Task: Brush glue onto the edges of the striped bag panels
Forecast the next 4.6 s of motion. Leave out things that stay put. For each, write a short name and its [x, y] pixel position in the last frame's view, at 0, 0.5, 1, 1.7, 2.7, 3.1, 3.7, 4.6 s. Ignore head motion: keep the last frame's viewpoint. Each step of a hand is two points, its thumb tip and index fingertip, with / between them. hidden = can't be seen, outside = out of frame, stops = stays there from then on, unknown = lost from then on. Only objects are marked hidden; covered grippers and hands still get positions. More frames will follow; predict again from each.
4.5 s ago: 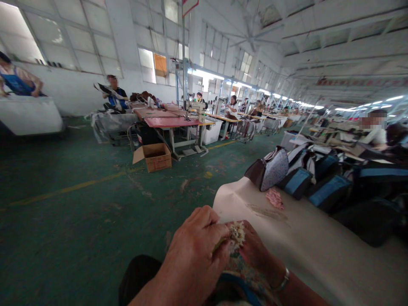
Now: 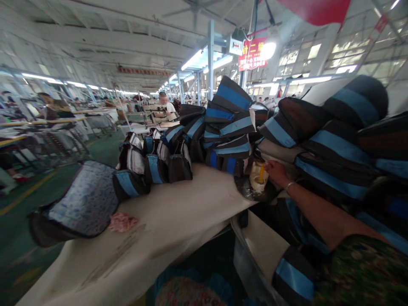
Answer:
crumpled pink cloth: [122, 223] [122, 223] [119, 230] [105, 276] outside hidden hidden hidden
right hand: [266, 164]/[268, 165] [188, 211]/[183, 206] [107, 224]/[113, 223] [102, 253]/[106, 250] outside unknown

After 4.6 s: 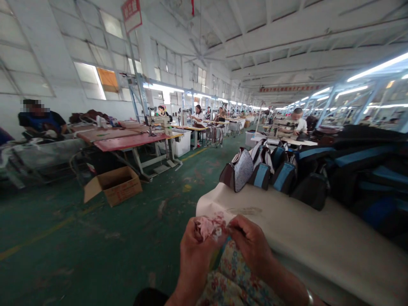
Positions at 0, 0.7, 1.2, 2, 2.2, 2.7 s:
crumpled pink cloth: [211, 227] [210, 220] [214, 218] [243, 224] [246, 228] [266, 231]
left hand: [221, 230]/[212, 224] [202, 214]/[213, 206] unknown
right hand: [231, 230]/[232, 237] [220, 225]/[221, 228] [222, 218]/[221, 219] [257, 215]/[257, 216] [265, 223]/[264, 224] [287, 242]/[282, 243]

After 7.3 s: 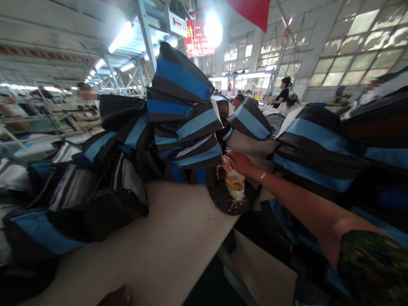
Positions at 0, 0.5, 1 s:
right hand: [228, 161]/[227, 157] [246, 185]/[246, 181] [258, 187]/[256, 188]

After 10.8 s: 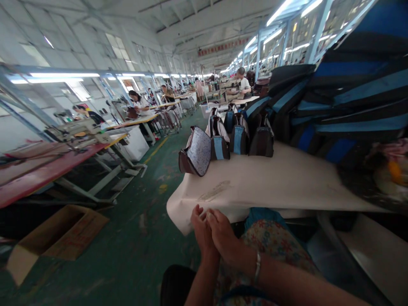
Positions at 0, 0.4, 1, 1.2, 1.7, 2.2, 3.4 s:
right hand: [206, 214]/[206, 219] [214, 203]/[215, 215] [216, 207]/[218, 218] [218, 201]/[219, 221] [213, 220]/[221, 237] [217, 220]/[222, 239] [224, 241]/[213, 237]

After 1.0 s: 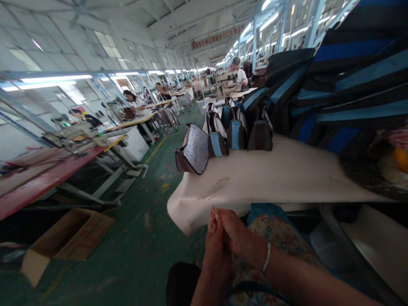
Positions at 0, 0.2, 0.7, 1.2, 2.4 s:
left hand: [218, 216]/[218, 211] [225, 222]/[219, 208] [213, 219]/[215, 236] [207, 226]/[210, 223] unknown
right hand: [212, 207]/[216, 218] [214, 202]/[216, 222] [209, 222]/[218, 238] [213, 222]/[220, 240] [221, 243]/[210, 239]

